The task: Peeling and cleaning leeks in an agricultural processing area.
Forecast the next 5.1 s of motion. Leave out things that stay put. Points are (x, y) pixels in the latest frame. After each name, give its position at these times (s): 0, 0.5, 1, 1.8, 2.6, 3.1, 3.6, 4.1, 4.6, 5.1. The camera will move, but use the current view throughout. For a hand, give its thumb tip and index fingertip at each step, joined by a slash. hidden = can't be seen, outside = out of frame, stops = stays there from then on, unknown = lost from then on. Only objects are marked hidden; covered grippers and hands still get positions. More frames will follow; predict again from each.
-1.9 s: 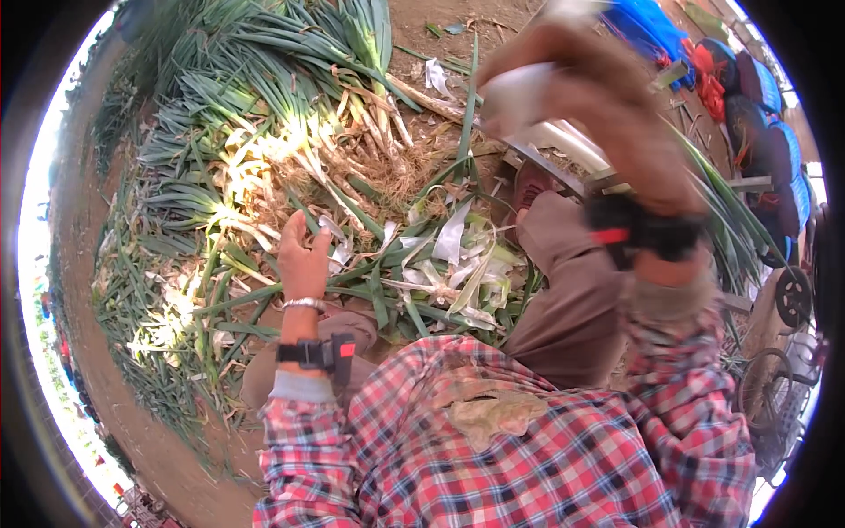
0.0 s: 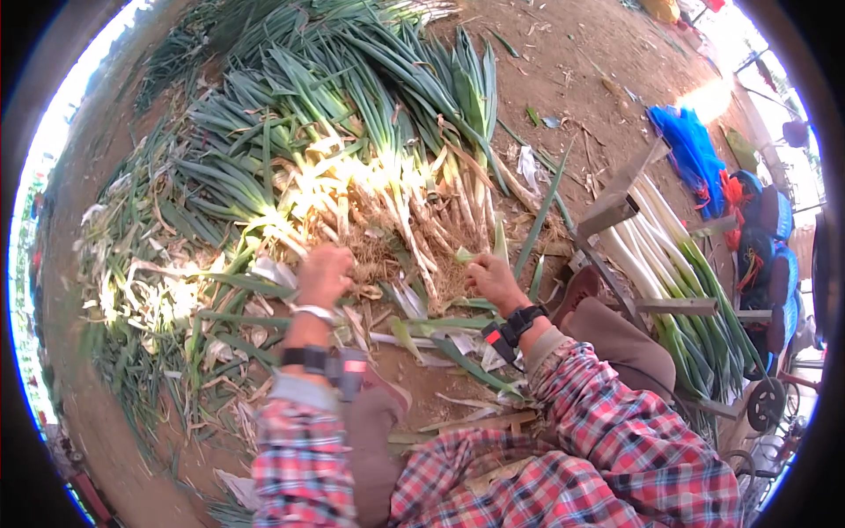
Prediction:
slender leek with green leaves: (413, 185) (414, 194) (401, 310) (415, 406) (363, 467) (347, 450) (348, 444) (366, 438) (375, 466) (246, 415)
left hand: (351, 273)/(346, 265) (443, 306)/(449, 311) (368, 266)/(368, 262) (418, 389)/(416, 363) (343, 472)/(376, 442) (317, 474)/(347, 448) (362, 502)/(327, 433) (356, 497)/(361, 433) (372, 487)/(347, 447) (180, 437)/(170, 411)
right hand: (469, 267)/(466, 270) (427, 263)/(428, 271) (446, 415)/(427, 394) (462, 459)/(448, 424) (413, 512)/(435, 511) (420, 496)/(423, 472) (418, 492)/(428, 484) (416, 488)/(419, 471) (450, 526)/(453, 524) outside

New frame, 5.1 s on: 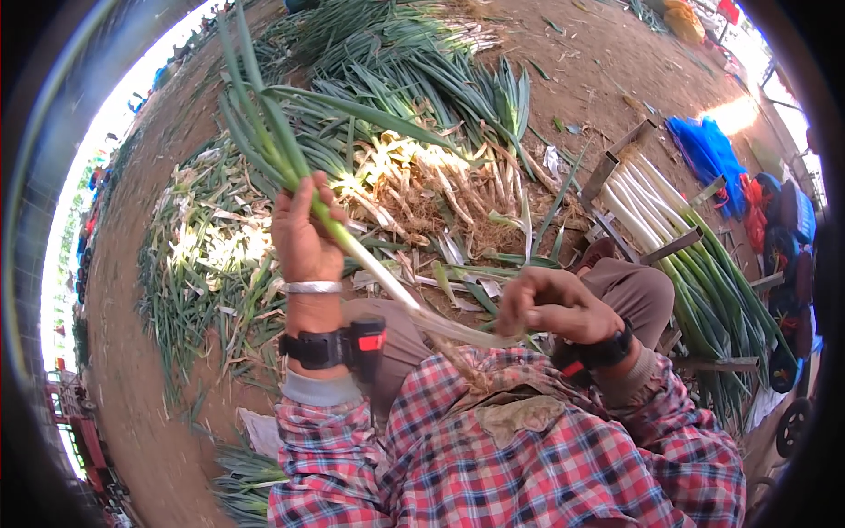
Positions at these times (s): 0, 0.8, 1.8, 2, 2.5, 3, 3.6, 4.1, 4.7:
slender leek with green leaves: (330, 224) (236, 227) (253, 260) (253, 268) (286, 283) (281, 264) (309, 256) (330, 274) (296, 301)
left hand: (304, 179)/(303, 171) (201, 191)/(200, 190) (196, 222)/(204, 209) (193, 233)/(203, 221) (231, 238)/(258, 214) (232, 218)/(258, 197) (250, 226)/(280, 195) (294, 249)/(330, 208) (242, 268)/(264, 231)
right hand: (525, 320)/(523, 318) (527, 335)/(520, 329) (387, 328)/(388, 316) (386, 330)/(386, 318) (395, 356)/(411, 345) (454, 334)/(457, 327) (419, 342)/(428, 334) (429, 372)/(437, 362) (468, 367)/(464, 355)

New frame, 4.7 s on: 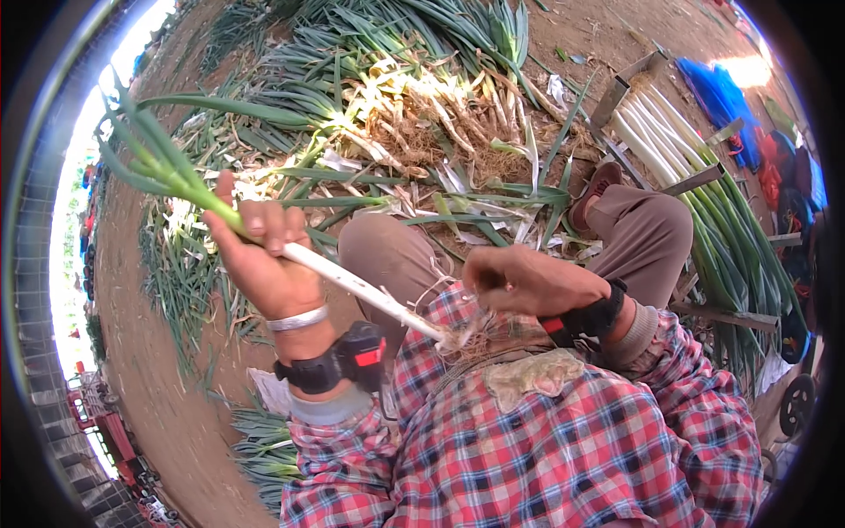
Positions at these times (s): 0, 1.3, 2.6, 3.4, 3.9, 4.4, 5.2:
slender leek with green leaves: (271, 242) (202, 255) (196, 260) (226, 225) (223, 327) hidden hidden
left hand: (208, 214)/(231, 171) (139, 251)/(147, 213) (148, 235)/(140, 209) (170, 221)/(184, 173) (189, 333)/(194, 299) (217, 350)/(211, 339) (412, 117)/(425, 114)
right hand: (470, 304)/(466, 291) (430, 318)/(425, 280) (449, 310)/(463, 298) (376, 275)/(388, 246) (378, 235)/(407, 228) (523, 154)/(526, 158) (414, 98)/(425, 101)

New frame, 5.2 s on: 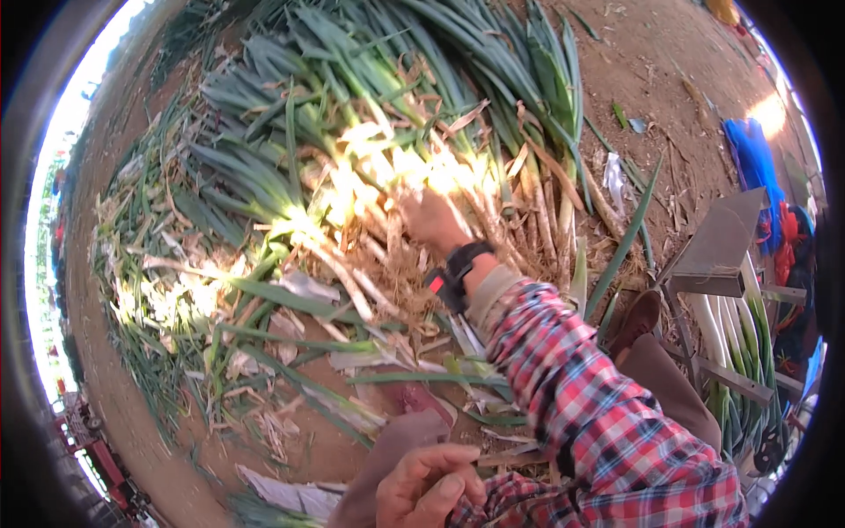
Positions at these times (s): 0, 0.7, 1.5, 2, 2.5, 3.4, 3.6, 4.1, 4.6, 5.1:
thick leek with curved white stalk: hidden (354, 215) (317, 461) outside outside outside outside outside outside outside
left hand: (451, 471)/(470, 445) (471, 513)/(491, 486) (245, 443)/(284, 406) outside unknown
right hand: (402, 200)/(417, 197) (403, 322)/(411, 307) (528, 521)/(501, 504) outside outside outside (555, 493)/(552, 476) outside outside outside

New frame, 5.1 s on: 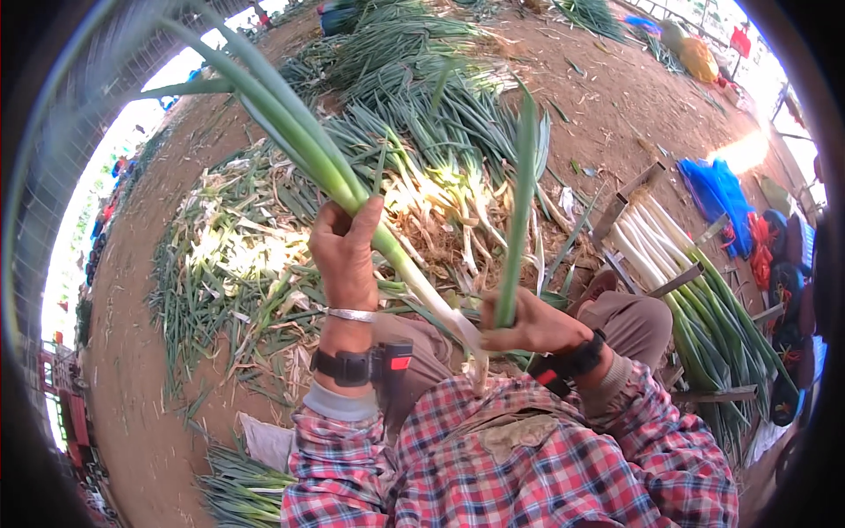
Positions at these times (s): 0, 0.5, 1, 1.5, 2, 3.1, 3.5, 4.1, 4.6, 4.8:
thick leek with curved white stalk: (376, 235) (405, 224) (445, 198) (411, 234) (398, 241) (291, 233) (251, 233) (232, 262) (277, 300) (282, 307)
left hand: (374, 200)/(363, 199) (428, 210)/(422, 216) (470, 171)/(449, 181) (430, 193)/(409, 201) (398, 211)/(391, 212) (222, 173)/(268, 173) (174, 187)/(216, 176) (129, 235)/(173, 209) (200, 294)/(248, 273) (199, 307)/(250, 279)
right hand: (484, 344)/(496, 334) (437, 268)/(443, 253) (463, 242)/(473, 226) (440, 279)/(442, 255) (459, 373)/(459, 363) (492, 363)/(475, 316) (477, 379)/(487, 377) (389, 347)/(387, 325) (425, 342)/(422, 334) (425, 341)/(427, 336)

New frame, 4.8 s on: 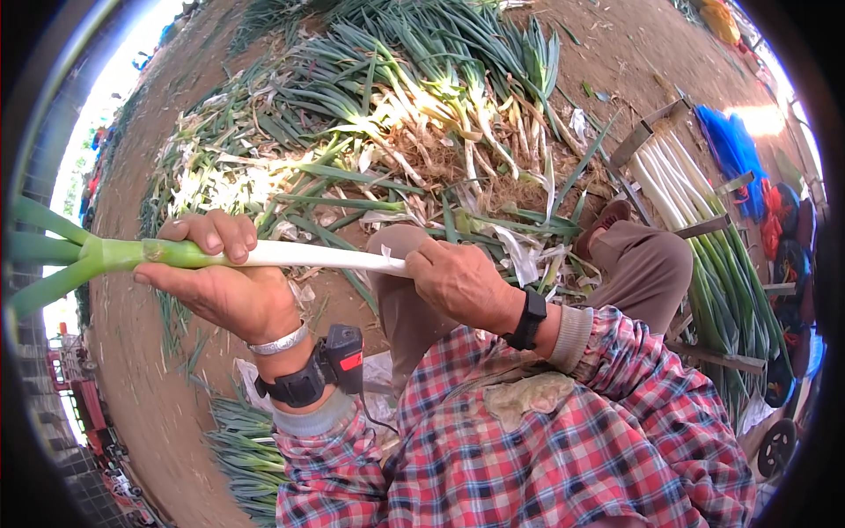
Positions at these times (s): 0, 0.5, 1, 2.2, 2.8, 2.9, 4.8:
thick leek with curved white stalk: (238, 253) (221, 266) (212, 321) (236, 300) (231, 274) (230, 270) (281, 445)
left hand: (133, 279)/(189, 228) (150, 221)/(186, 213) (131, 304)/(160, 298) (185, 236)/(206, 223) (172, 221)/(205, 204) (171, 218)/(208, 194) (205, 457)/(202, 452)
right hand: (420, 275)/(422, 268) (442, 242)/(440, 248) (442, 296)/(436, 281) (445, 263)/(449, 255) (441, 306)/(435, 289) (434, 311)/(427, 293) (490, 295)/(494, 283)

